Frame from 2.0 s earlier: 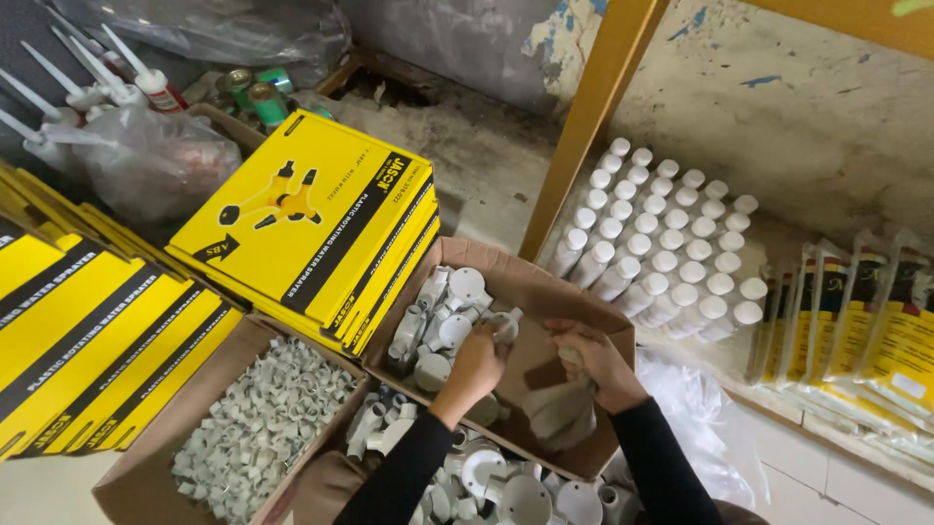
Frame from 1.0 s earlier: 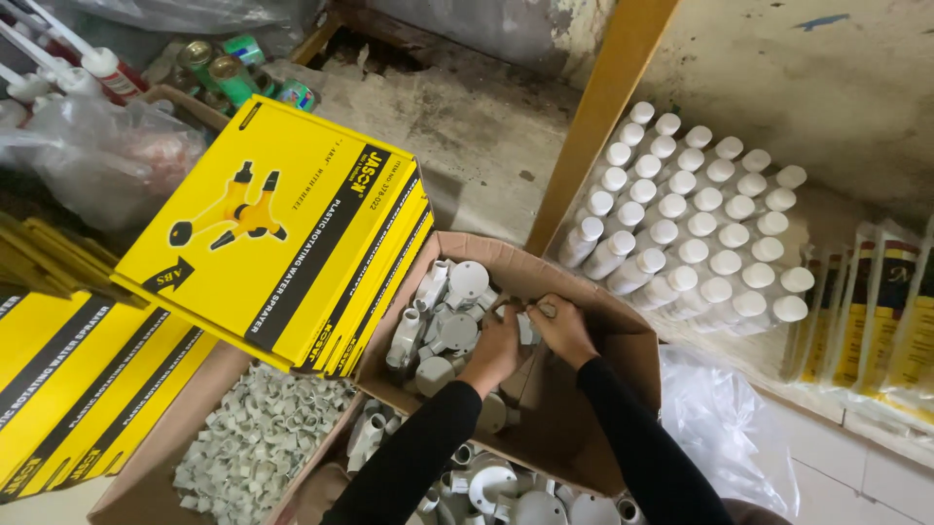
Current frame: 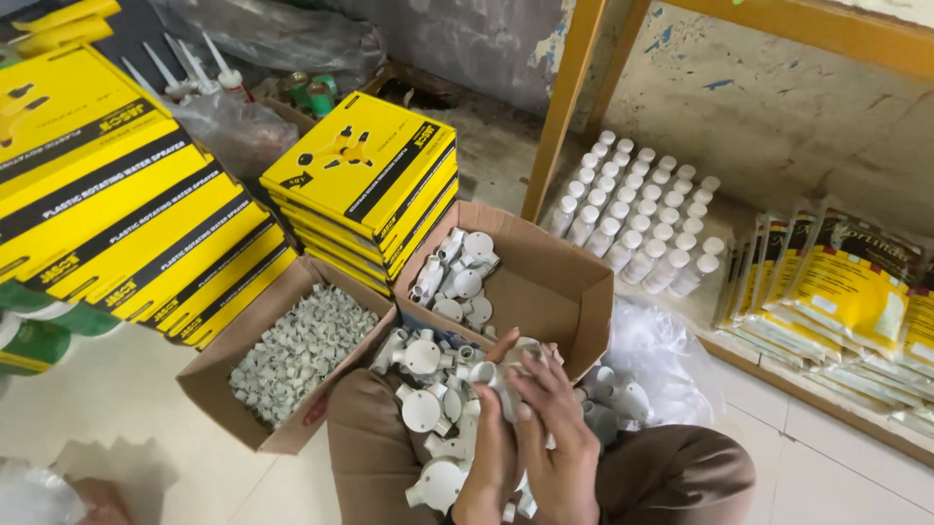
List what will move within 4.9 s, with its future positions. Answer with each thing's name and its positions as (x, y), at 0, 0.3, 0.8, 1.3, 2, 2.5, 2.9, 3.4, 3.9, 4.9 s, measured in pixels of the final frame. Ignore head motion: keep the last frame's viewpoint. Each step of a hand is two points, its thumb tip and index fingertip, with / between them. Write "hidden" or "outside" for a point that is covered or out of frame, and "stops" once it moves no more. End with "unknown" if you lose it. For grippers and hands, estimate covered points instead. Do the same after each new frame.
grey-beige wiping cloth: (528, 373) (497, 432) (543, 411) (547, 409) (494, 438) (519, 417) (546, 404) (545, 404) (542, 423) (540, 461)
white round PVC junction box: (504, 385) (497, 410) (518, 432) (510, 427) (512, 418) (506, 416) (516, 424) (508, 421) (499, 428) (510, 415)
left hand: (477, 387)/(521, 340) (443, 416)/(497, 367) (485, 437)/(545, 393) (465, 425)/(503, 364) (450, 411)/(489, 356) (459, 413)/(506, 357) (472, 407)/(514, 354) (459, 415)/(498, 355) (454, 416)/(499, 361) (492, 415)/(468, 348)
right hand: (532, 407)/(526, 378) (507, 472)/(486, 456) (525, 445)/(520, 426) (530, 439)/(522, 422) (480, 476)/(479, 449) (502, 451)/(497, 428) (534, 439)/(521, 420) (530, 436)/(517, 415) (526, 451)/(518, 433) (568, 445)/(569, 425)

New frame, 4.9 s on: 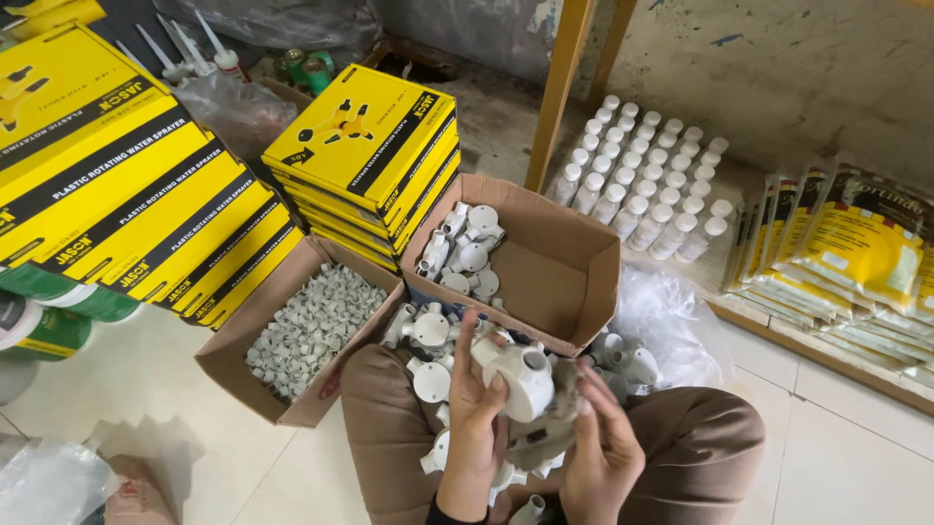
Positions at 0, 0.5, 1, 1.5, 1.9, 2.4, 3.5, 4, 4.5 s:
grey-beige wiping cloth: (549, 423) (555, 388) (539, 377) (413, 406) (374, 417) (385, 422) (465, 454) (534, 389) (584, 399)
white round PVC junction box: (518, 379) (526, 377) (499, 387) (381, 406) (364, 407) (363, 410) (446, 408) (515, 423) (558, 431)
left hand: (500, 379)/(475, 317) (496, 389)/(531, 350) (459, 405)/(497, 349) (331, 433)/(388, 367) (298, 425)/(367, 367) (294, 432)/(364, 376) (392, 409)/(446, 372) (465, 405)/(512, 381) (516, 403)/(563, 385)
right hand: (575, 407)/(577, 388) (545, 396)/(548, 380) (523, 392)/(524, 378) (406, 422)/(400, 406) (372, 437)/(362, 422) (374, 442)/(371, 426) (483, 420)/(460, 417) (548, 409)/(529, 404) (591, 420)/(569, 412)

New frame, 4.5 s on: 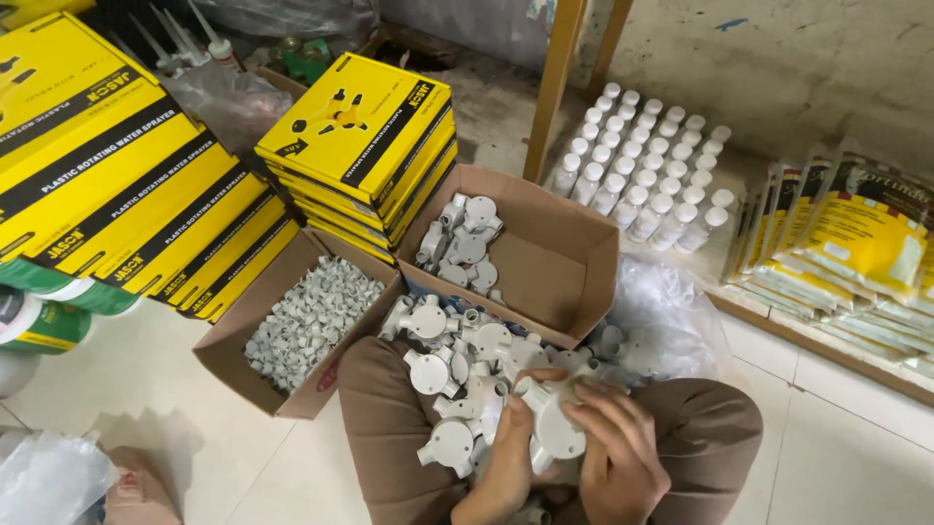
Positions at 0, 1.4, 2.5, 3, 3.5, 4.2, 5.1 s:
grey-beige wiping cloth: (579, 391) (551, 393) (571, 428) (583, 429) (547, 399) stops
white round PVC junction box: (553, 423) (521, 422) (535, 440) (552, 406) (508, 419) (518, 411) (517, 424)
left hand: (511, 395)/(559, 377) (538, 422)/(532, 385) (550, 435)/(538, 427) (558, 433)/(530, 378) (499, 398)/(522, 376) (499, 382)/(512, 376) (529, 404)/(493, 349)
right hand: (587, 412)/(564, 404) (547, 425)/(533, 381) (566, 414)/(558, 403) (616, 350)/(597, 380) (573, 417)/(520, 373) (569, 389)/(546, 381) (554, 375)/(545, 380)

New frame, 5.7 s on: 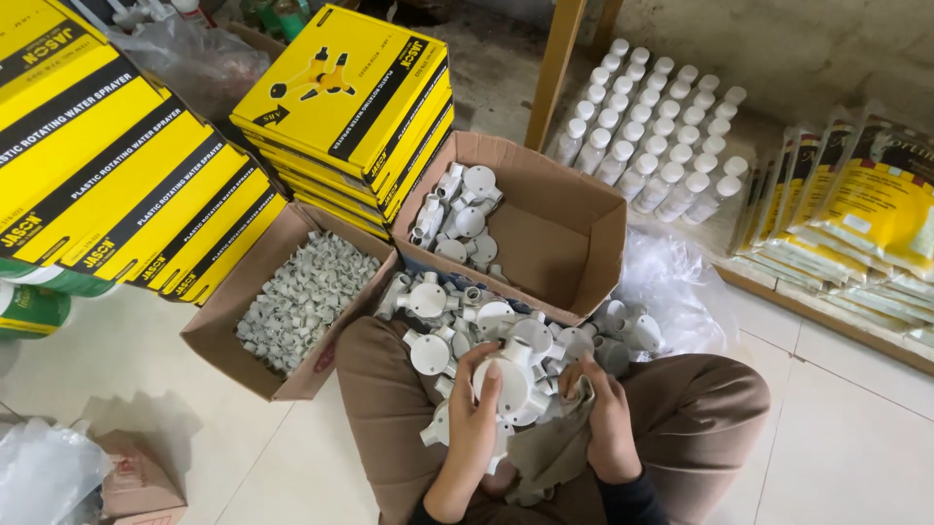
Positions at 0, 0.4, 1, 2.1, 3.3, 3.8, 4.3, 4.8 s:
grey-beige wiping cloth: (555, 445) (537, 449) (572, 436) (494, 272) (551, 350) (566, 383) (566, 379) (565, 372)
white round PVC junction box: (505, 384) (515, 360) (522, 378) hidden hidden hidden hidden hidden
white round PVC junction box: hidden hidden hidden (468, 257) (518, 361) (531, 399) stops
left hand: (495, 369)/(499, 349) (517, 372)/(501, 339) (493, 348)/(479, 313) (448, 253)/(458, 246) (525, 364)/(512, 314) (505, 386)/(547, 354) (500, 380)/(524, 351) (491, 387)/(524, 345)
right hand: (585, 357)/(569, 398) (539, 402)/(528, 385) (579, 372)/(573, 405) (472, 253)/(474, 263) (550, 371)/(543, 325) (548, 395)/(548, 388) (552, 402)/(552, 390) (563, 393)/(549, 380)

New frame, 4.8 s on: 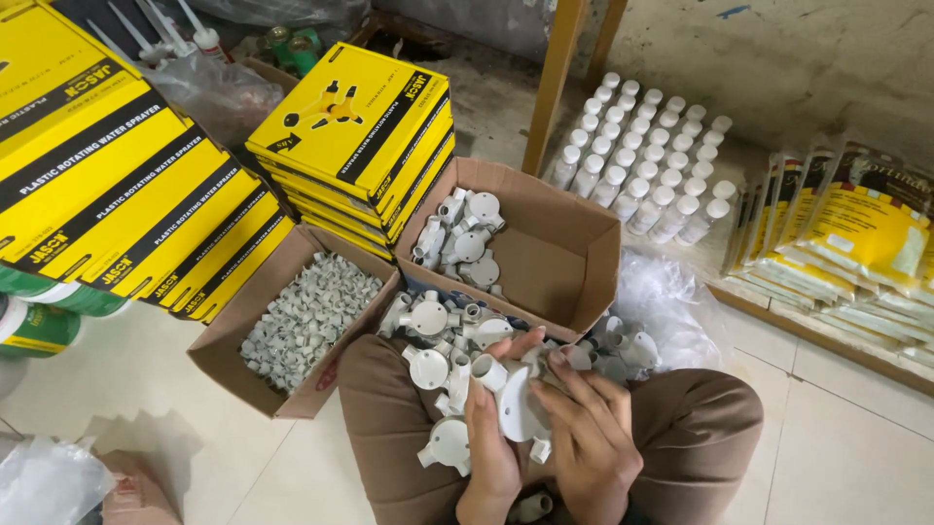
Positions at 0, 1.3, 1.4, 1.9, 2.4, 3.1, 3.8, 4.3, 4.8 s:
grey-beige wiping cloth: (549, 376) (571, 397) (573, 391) (549, 376) (569, 416) (555, 419) (517, 404) (544, 401) (528, 379)
white round PVC junction box: (518, 400) (523, 385) (524, 384) (516, 393) (512, 394) (496, 386) (495, 385) (500, 407) (511, 402)
left hand: (479, 390)/(510, 351) (475, 370)/(517, 355) (501, 387)/(516, 361) (531, 399)/(513, 366) (517, 372)/(516, 369) (479, 383)/(487, 351) (472, 371)/(495, 343) (475, 395)/(494, 363) (502, 388)/(519, 363)
right hand: (547, 397)/(534, 385) (553, 397)/(560, 384) (561, 390)/(568, 377) (563, 397)/(563, 372) (549, 432)/(555, 388) (586, 383)/(562, 388) (515, 433)/(504, 415) (532, 401)/(524, 384) (528, 405)/(508, 393)

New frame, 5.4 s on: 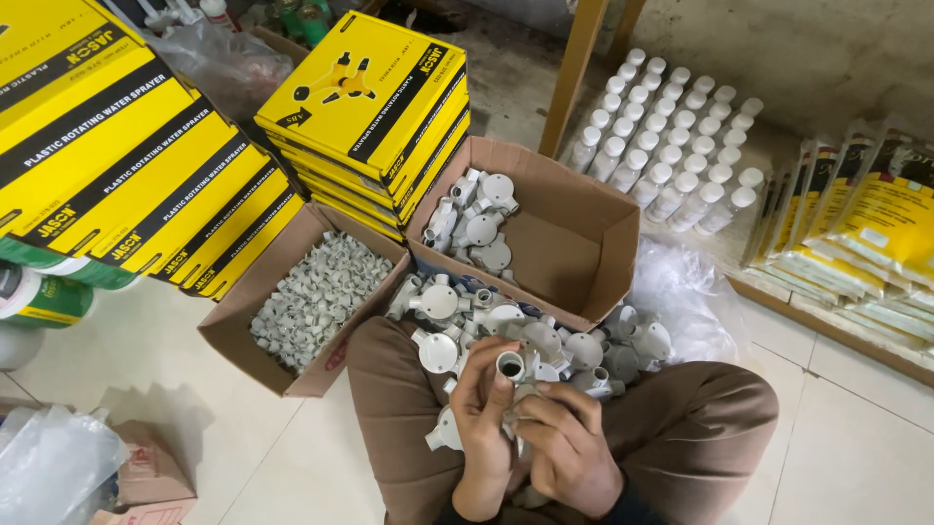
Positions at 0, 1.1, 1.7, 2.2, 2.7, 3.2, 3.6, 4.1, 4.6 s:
grey-beige wiping cloth: (531, 408) (560, 391) (585, 429) (578, 404) (575, 402) (553, 393) (549, 426) (561, 415) (559, 403)
white round PVC junction box: (515, 388) (531, 381) (526, 394) (534, 412) (521, 401) (497, 386) (514, 396) (524, 374) (523, 396)
left hand: (505, 374)/(520, 356) (524, 391)/(524, 363) (552, 409)/(538, 376) (545, 419)/(544, 389) (499, 389)/(497, 374) (482, 378)/(483, 365) (513, 404)/(498, 373) (517, 395)/(492, 343) (504, 397)/(523, 343)
right hand: (543, 432)/(518, 428) (553, 411)/(532, 415) (576, 399)/(568, 397) (564, 401)/(553, 395) (580, 408)/(575, 395) (552, 407)/(540, 385) (570, 375)/(552, 374) (577, 389)/(574, 374) (537, 407)/(541, 398)

